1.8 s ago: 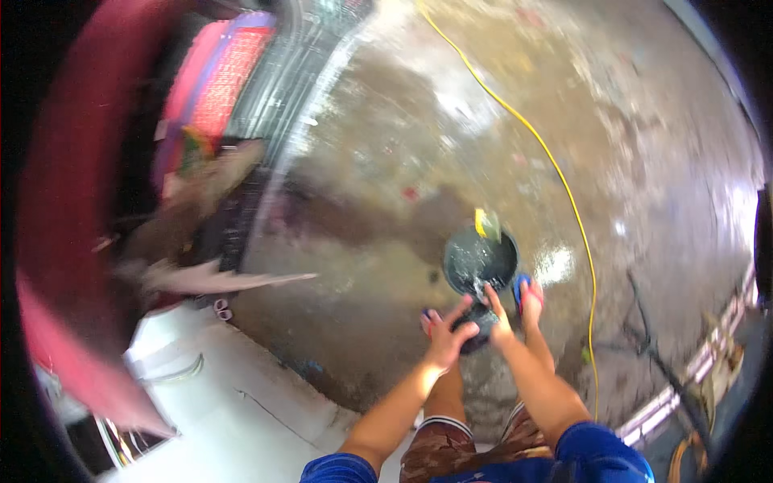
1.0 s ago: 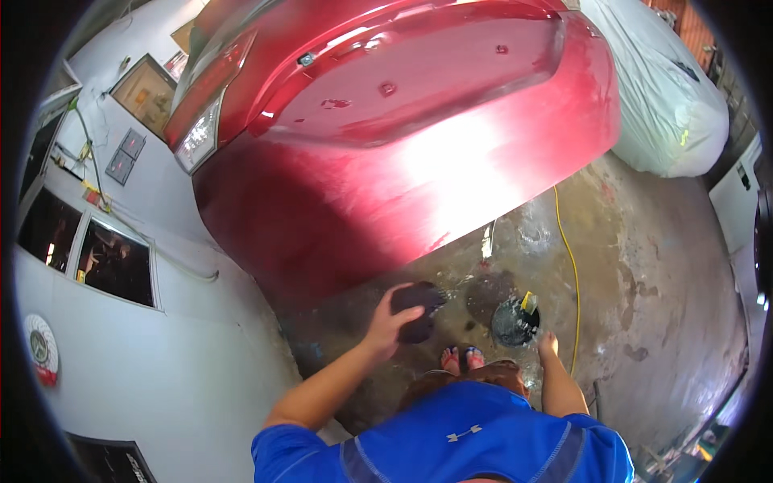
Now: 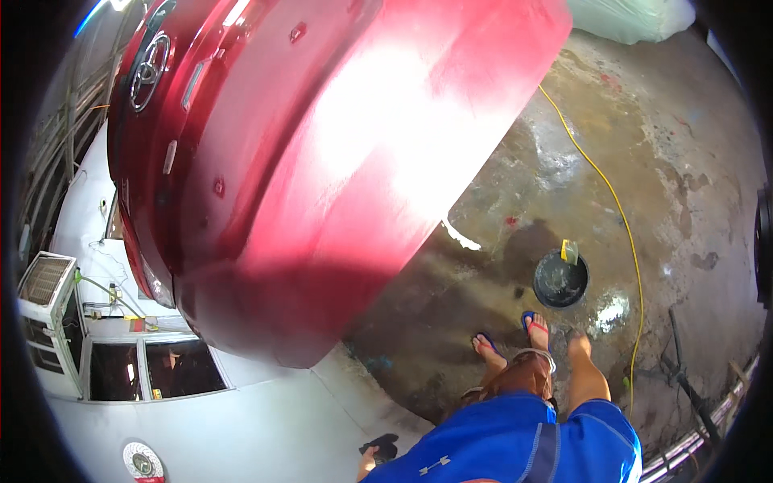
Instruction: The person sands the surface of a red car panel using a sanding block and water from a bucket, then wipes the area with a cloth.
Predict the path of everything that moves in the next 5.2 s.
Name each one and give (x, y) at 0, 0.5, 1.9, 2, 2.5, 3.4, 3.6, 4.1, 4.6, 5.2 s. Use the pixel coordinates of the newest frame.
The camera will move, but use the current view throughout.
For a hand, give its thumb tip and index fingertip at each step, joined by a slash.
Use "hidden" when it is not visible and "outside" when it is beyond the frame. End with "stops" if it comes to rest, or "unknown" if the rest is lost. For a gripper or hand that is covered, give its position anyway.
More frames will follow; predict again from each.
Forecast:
dark wet cloth: (382, 448) (391, 411) (232, 335) (223, 327) (218, 251) (301, 338) (310, 360) (314, 343) (312, 330) (313, 327)
sandpaper-wrapped sanding block: hidden hidden hidden hidden hidden (197, 289) (196, 285) (194, 273) (192, 268) (195, 279)
left hand: (377, 442)/(383, 442) (394, 410)/(384, 406) (248, 343)/(221, 343) (239, 327)/(210, 330) (239, 268)/(205, 242) (286, 335)/(295, 333) (302, 352)/(314, 349) (309, 333)/(319, 334) (307, 321)/(314, 322) (314, 320)/(323, 320)
right hand: (575, 334)/(577, 331) (571, 318)/(574, 317) (538, 306)/(545, 307) (543, 301)/(550, 303) (540, 332)/(537, 321) (209, 299)/(194, 288) (209, 302)/(197, 292) (211, 289)/(202, 274) (212, 283)/(202, 271) (221, 307)/(203, 288)

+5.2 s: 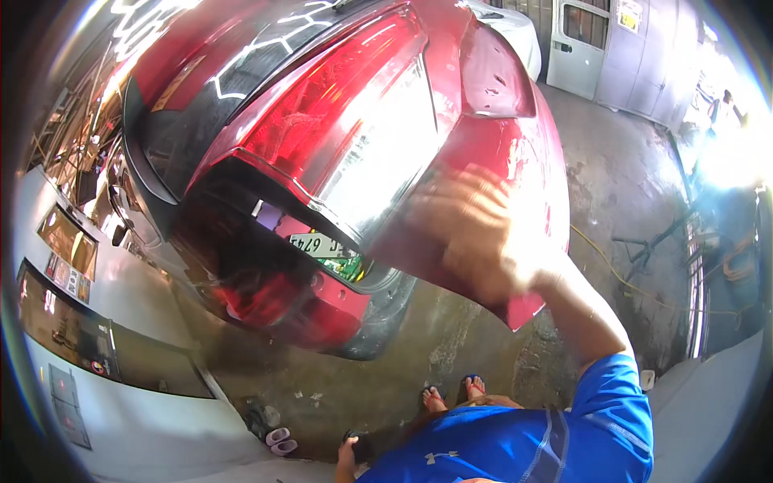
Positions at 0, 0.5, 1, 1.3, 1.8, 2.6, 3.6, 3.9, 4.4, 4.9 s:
dark wet cloth: (360, 446) (364, 440) (373, 440) (368, 429) (379, 439) (370, 432) (512, 135) (464, 179) (444, 218) (454, 212)
sandpaper-wrapped sanding block: (489, 139) (494, 152) (523, 137) (526, 129) (498, 134) (486, 146) (545, 167) (484, 259) (512, 259) (562, 200)
left hand: (361, 434)/(366, 432) (365, 430)/(364, 426) (373, 435)/(370, 431) (371, 423)/(368, 420) (384, 433)/(378, 429) (376, 427)/(369, 424) (515, 159)/(514, 118) (465, 204)/(475, 158) (449, 245)/(458, 189) (453, 240)/(465, 183)
right hand: (467, 244)/(438, 202) (483, 231)/(461, 181) (501, 215)/(490, 168) (493, 188)/(480, 145) (483, 203)/(465, 155) (503, 177)/(500, 137) (529, 197)/(537, 168) (476, 294)/(488, 239) (501, 291)/(513, 249) (548, 226)/(553, 202)

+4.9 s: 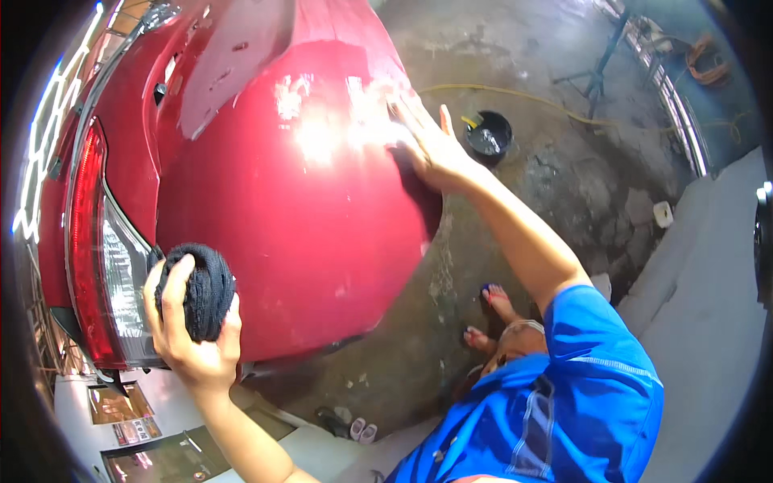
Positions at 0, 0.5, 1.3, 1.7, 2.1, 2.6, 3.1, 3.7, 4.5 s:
dark wet cloth: (199, 291) (195, 302) (192, 303) (200, 282) (204, 276) (204, 276) (200, 282) stops
sandpaper-wrapped sanding block: (397, 106) (401, 76) (425, 215) (369, 305) (397, 261) (310, 305) (439, 296) (406, 299) (404, 298)
left hand: (225, 304)/(184, 264) (226, 318)/(180, 277) (219, 309)/(178, 271) (226, 287)/(185, 250) (230, 278)/(190, 241) (230, 279)/(191, 245) (223, 283)/(183, 248) stops
right hand: (396, 148)/(392, 114) (397, 119)/(393, 91) (411, 283)/(409, 228) (371, 344)/(375, 284) (370, 321)/(382, 263) (355, 356)/(311, 317) (429, 302)/(431, 288) (382, 305)/(383, 296) (384, 308)/(374, 296)

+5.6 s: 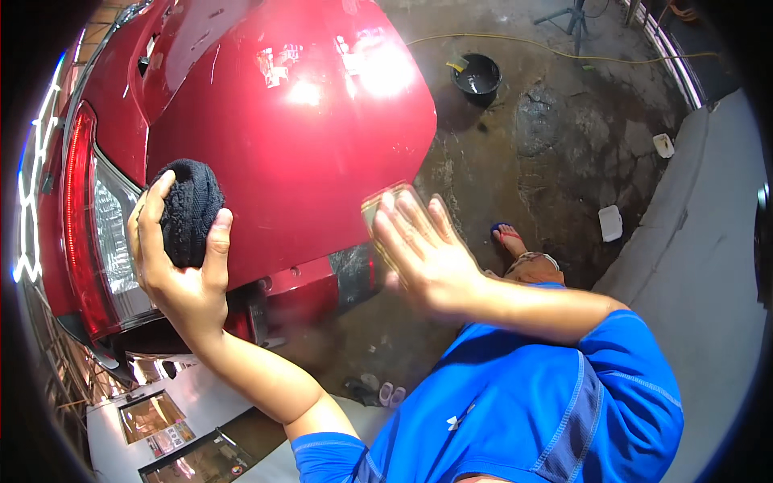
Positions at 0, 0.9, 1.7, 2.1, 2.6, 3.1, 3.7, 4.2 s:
dark wet cloth: (187, 211) (182, 218) (189, 223) (193, 238) (190, 233) (188, 243) (185, 250) (190, 232)
sandpaper-wrapped sanding block: (389, 215) (413, 160) (344, 108) (375, 159) (380, 75) (369, 16) (412, 132) (390, 35)
left hand: (213, 209)/(172, 174) (215, 218)/(170, 182) (225, 225)/(173, 189) (227, 249)/(168, 212) (237, 244)/(163, 218) (233, 250)/(164, 219) (231, 252)/(161, 222) (238, 239)/(166, 215)
right hand: (393, 269)/(386, 210) (404, 195)/(417, 140) (359, 179)/(347, 123) (387, 189)/(366, 136) (383, 94)/(369, 60) (375, 56)/(369, 32) (421, 160)/(397, 117) (407, 81)/(385, 52)

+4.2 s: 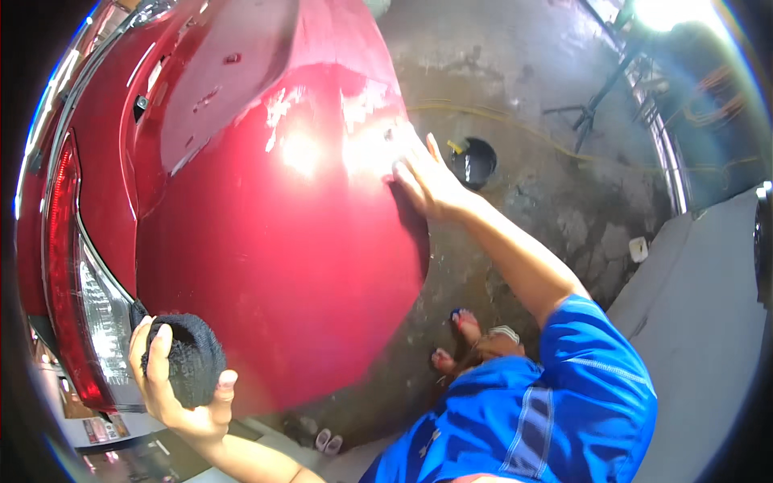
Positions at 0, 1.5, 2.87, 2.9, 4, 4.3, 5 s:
dark wet cloth: (185, 359) (187, 370) (187, 338) (188, 342) (191, 143) (185, 282) (345, 460)
sandpaper-wrapped sanding block: (399, 140) (351, 208) (384, 285) (362, 319) hidden hidden (182, 237)
left hand: (233, 376)/(158, 330) (237, 388)/(160, 337) (211, 344)/(156, 307) (210, 344)/(159, 307) (203, 154)/(182, 128) (208, 289)/(175, 257) (338, 441)/(338, 443)
right hand: (404, 196)/(389, 159) (367, 282)/(351, 227) (356, 350)/(369, 294) (352, 364)/(358, 309) (279, 183)/(285, 144) (287, 153)/(297, 106) (210, 249)/(190, 195)

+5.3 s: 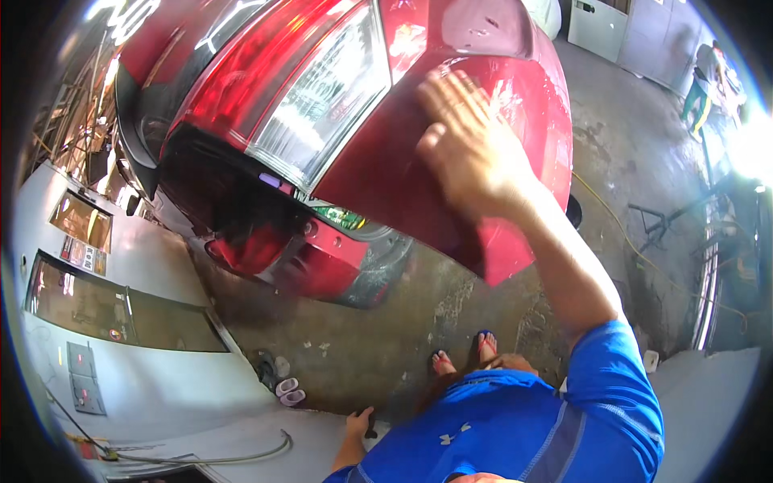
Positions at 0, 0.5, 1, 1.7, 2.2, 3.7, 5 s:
dark wet cloth: (366, 424) (350, 395) (369, 415) (385, 410) (372, 404) (380, 428) (379, 142)
sandpaper-wrapped sanding block: (443, 88) (382, 167) (460, 198) (467, 200) (432, 132) hidden hidden
left hand: (369, 410)/(357, 411) (361, 390)/(351, 394) (380, 402)/(366, 403) (393, 405)/(380, 407) (387, 396)/(374, 397) (392, 417)/(385, 420) (390, 164)/(390, 110)
right hand: (430, 125)/(435, 79) (434, 263)/(376, 202) (469, 281)/(418, 228) (462, 283)/(422, 223) (458, 198)/(437, 136) (438, 124)/(411, 90) (475, 162)/(479, 120)

